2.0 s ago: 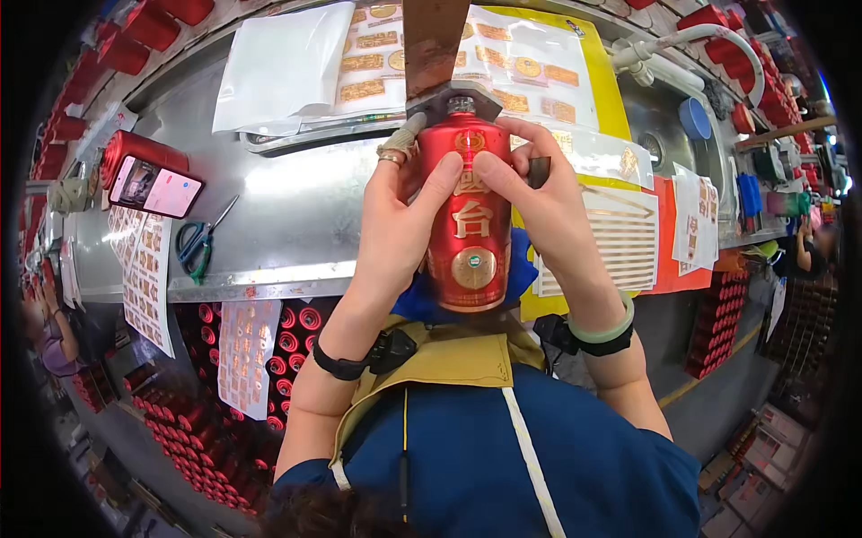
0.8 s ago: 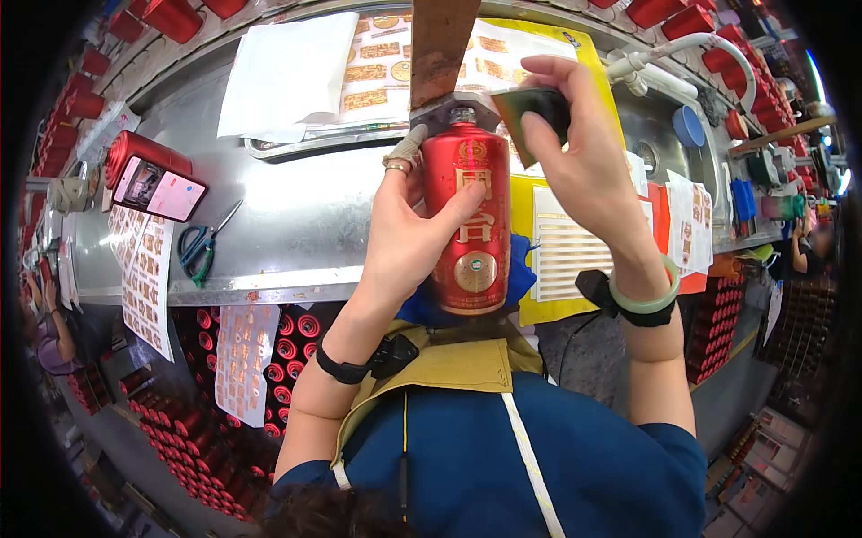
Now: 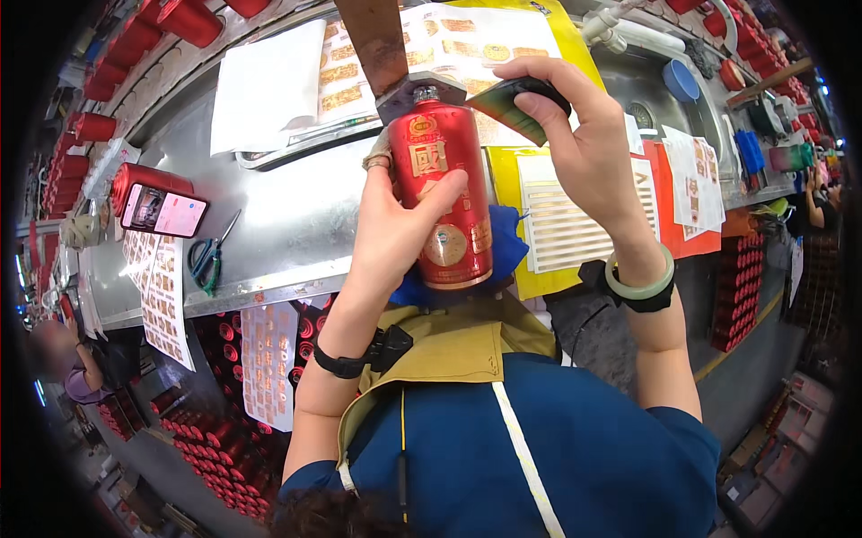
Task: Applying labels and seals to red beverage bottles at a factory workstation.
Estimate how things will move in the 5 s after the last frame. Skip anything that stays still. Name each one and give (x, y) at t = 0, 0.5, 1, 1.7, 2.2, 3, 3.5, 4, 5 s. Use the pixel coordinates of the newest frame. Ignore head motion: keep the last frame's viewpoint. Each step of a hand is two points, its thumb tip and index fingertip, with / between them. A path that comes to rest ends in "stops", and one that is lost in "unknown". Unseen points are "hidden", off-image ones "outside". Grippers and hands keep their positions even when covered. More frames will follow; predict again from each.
dark green scraper card: (517, 106) (523, 167) (508, 165) (489, 143) (510, 150) (443, 73) (512, 66) (569, 137) hidden
left hand: (462, 175)/(420, 137) (425, 172)/(406, 136) (436, 181)/(406, 138) (471, 201)/(414, 138) (411, 173)/(398, 133) (355, 166)/(412, 144) (371, 171)/(421, 155) (450, 261)/(460, 167) (463, 284)/(398, 199)
right hand: (528, 99)/(509, 76) (465, 179)/(480, 135) (454, 169)/(464, 138) (489, 160)/(468, 110) (521, 153)/(513, 122) (451, 85)/(440, 70) (517, 73)/(517, 48) (570, 137)/(575, 108) (441, 197)/(422, 194)

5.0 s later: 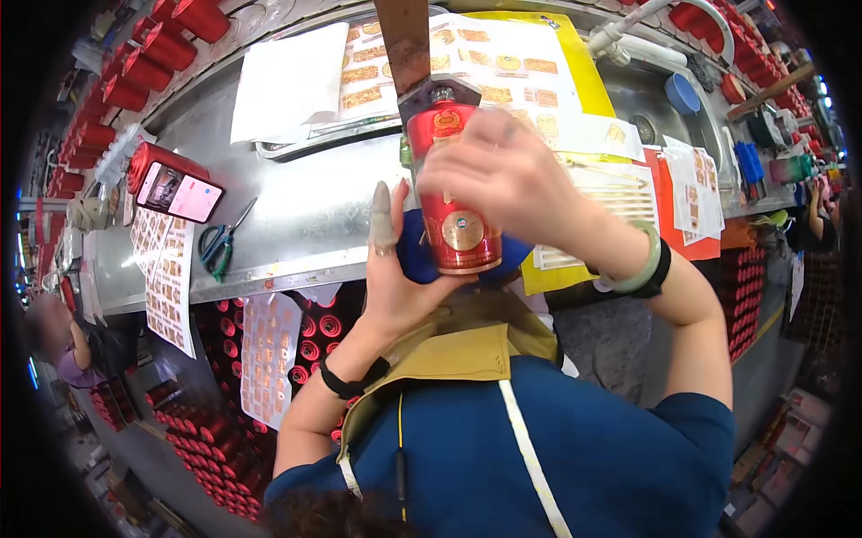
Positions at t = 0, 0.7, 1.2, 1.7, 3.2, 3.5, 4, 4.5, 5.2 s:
dark green scraper card: hidden (458, 113) (440, 155) hidden hidden hidden (497, 177) (499, 242) hidden
left hand: (471, 277)/(413, 192) (471, 255)/(405, 177) (473, 261)/(410, 184) (466, 260)/(400, 183) (463, 254)/(408, 179) (472, 251)/(410, 174) (458, 259)/(412, 194) (470, 264)/(405, 194) (470, 259)/(421, 186)
right hand: (456, 187)/(438, 182) (491, 118)/(476, 103) (476, 161)/(450, 159) (471, 209)/(441, 211) (495, 256)/(476, 259) (484, 287)/(467, 287) (521, 195)/(509, 185) (511, 242)/(502, 225) (617, 129)/(632, 135)

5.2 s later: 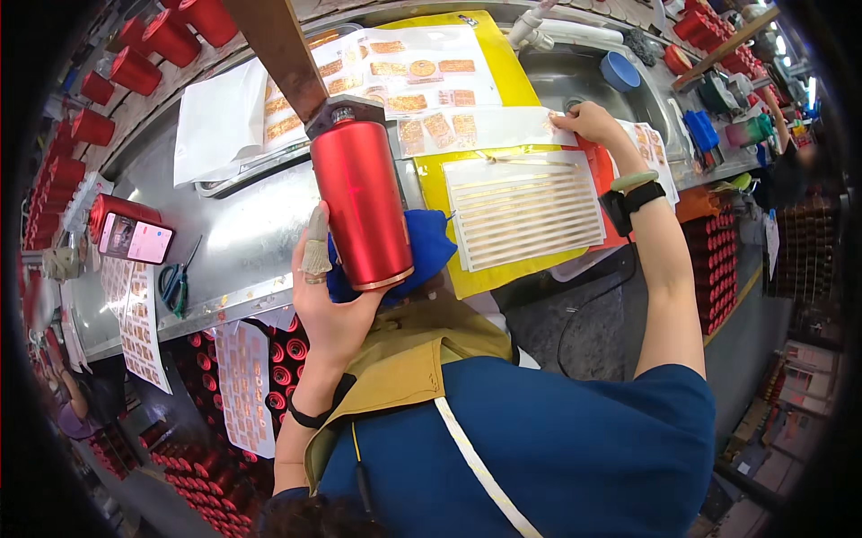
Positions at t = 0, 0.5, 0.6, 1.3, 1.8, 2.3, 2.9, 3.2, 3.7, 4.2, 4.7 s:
dark green scraper card: hidden hidden hidden (397, 155) (413, 140) (415, 142) (421, 146) (418, 148) (419, 147) (417, 227) (405, 254)
gold square-seal decal: (560, 121) (518, 131) (506, 134) (366, 183) stops
left hand: (394, 271)/(330, 208) (410, 272)/(328, 203) (404, 271)/(324, 204) (401, 271)/(325, 187) (377, 199)/(343, 159) (378, 199)/(345, 166) (330, 186)/(335, 163) (373, 206)/(336, 162) (372, 204)/(338, 162) (351, 199)/(335, 162) (355, 203)/(334, 166)
right hand: (552, 117)/(570, 121) (566, 96)/(574, 90) (553, 75)/(560, 71) (369, 170)/(384, 157) (358, 155)/(389, 134) (359, 160)/(389, 139) (363, 153)/(389, 143) (360, 165)/(388, 144) (361, 163)/(387, 144) (414, 212)/(406, 186) (397, 237)/(391, 214)

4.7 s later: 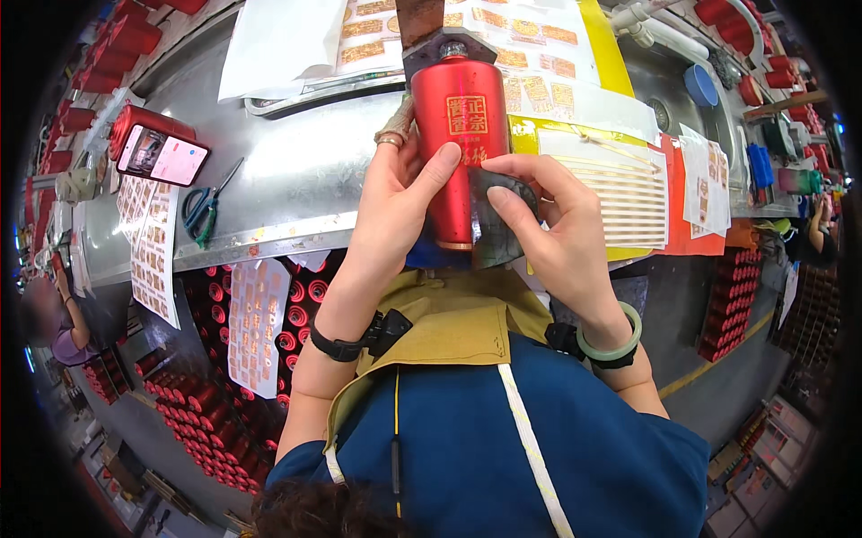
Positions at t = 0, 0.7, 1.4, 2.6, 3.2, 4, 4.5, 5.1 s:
dark green scraper card: (501, 215) (501, 214) (527, 107) (528, 91) (477, 156) (439, 126) (415, 108) (559, 18)
left hand: (457, 148)/(426, 102) (459, 146)/(426, 101) (479, 155)/(429, 100) (478, 157)/(427, 100) (461, 104)/(431, 59) (350, 87)/(389, 89) (327, 105)/(373, 100) (382, 96)/(404, 88)
right hand: (495, 195)/(493, 169) (499, 196)/(494, 167) (466, 104)/(495, 106) (514, 81)/(518, 60) (530, 176)/(504, 158) (480, 202)/(464, 194) (439, 114)/(422, 94) (565, 21)/(560, 1)

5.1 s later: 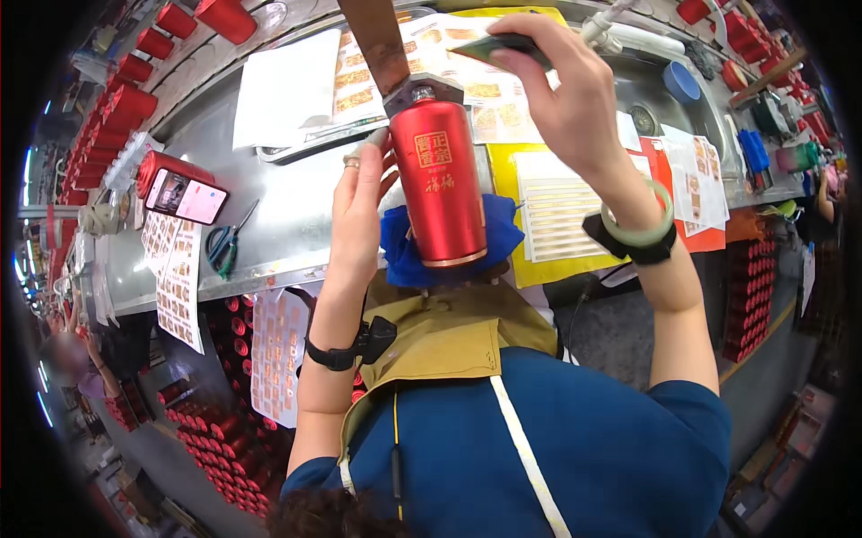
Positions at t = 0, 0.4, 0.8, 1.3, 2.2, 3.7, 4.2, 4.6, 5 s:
red bottle with gold lettering: (439, 179) (441, 181) (466, 191) (417, 313) (377, 459) hidden hidden hidden hidden
dark green scraper card: (498, 51) (492, 244) (543, 244) (561, 373) (356, 316) (523, 247) (566, 220) (537, 206) (487, 261)
gold square-seal decal: (435, 161) (435, 162) (480, 153) hidden hidden hidden hidden hidden hidden
plain red bottle: hidden hidden hidden hidden hidden (222, 2) outside (228, 7) (360, 230)
left hand: (365, 142)/(389, 132) (401, 108)/(411, 110) (397, 112)/(408, 104) (317, 249)/(342, 222) (376, 471)/(372, 469) (249, 52)/(217, 32) outside outside (306, 165)/(384, 140)
right hand: (505, 51)/(496, 36) (459, 273)/(479, 162) (487, 293)/(511, 159) (406, 299)/(391, 207) (354, 320)/(323, 306) (486, 260)/(480, 225) (541, 221)/(544, 194) (509, 209)/(505, 182) (436, 289)/(455, 184)

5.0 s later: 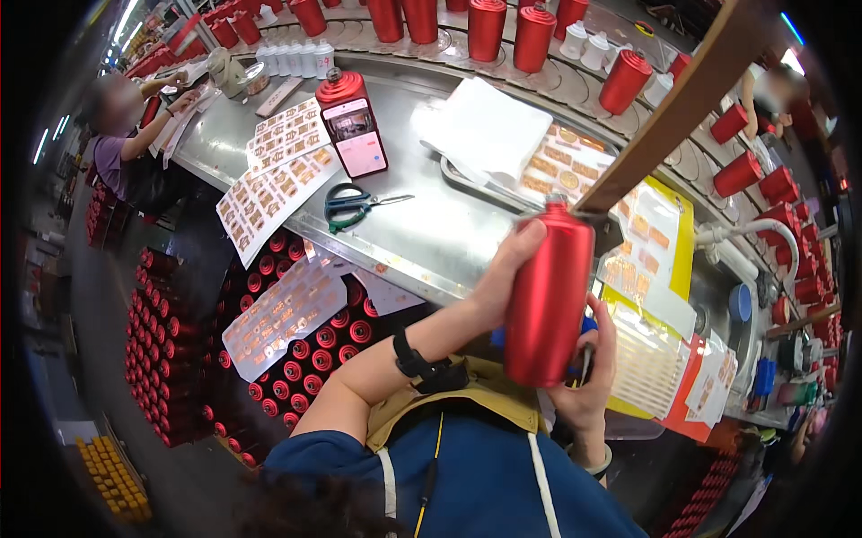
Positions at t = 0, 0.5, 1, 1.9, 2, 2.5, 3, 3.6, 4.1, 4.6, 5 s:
dark green scraper card: (585, 363) (596, 368) (596, 364) (594, 347) (594, 348) (590, 351) (590, 352) (587, 357) (617, 347) hidden hidden
plain red bottle: (548, 296) (578, 310) (579, 309) (582, 292) (583, 291) (581, 293) (582, 293) (583, 290) (585, 291) (591, 292) (582, 290)
left hand: (526, 221)/(569, 240) (589, 268)/(576, 262) (602, 278)/(575, 250) (579, 277)/(556, 235) (563, 277)/(541, 227) (368, 168)/(324, 153) (367, 160)/(329, 152) (533, 358)/(545, 251) (541, 349)/(562, 269) (542, 343)/(567, 265) (528, 345)/(559, 269)
right hand: (532, 363)/(597, 301) (540, 374)/(611, 307) (543, 371)/(607, 309) (556, 344)/(610, 295) (557, 345)/(610, 295) (559, 348)/(608, 297) (560, 351)/(610, 298) (562, 352)/(606, 301) (596, 350)/(602, 319) (659, 279)/(652, 264) (652, 247)/(647, 241)

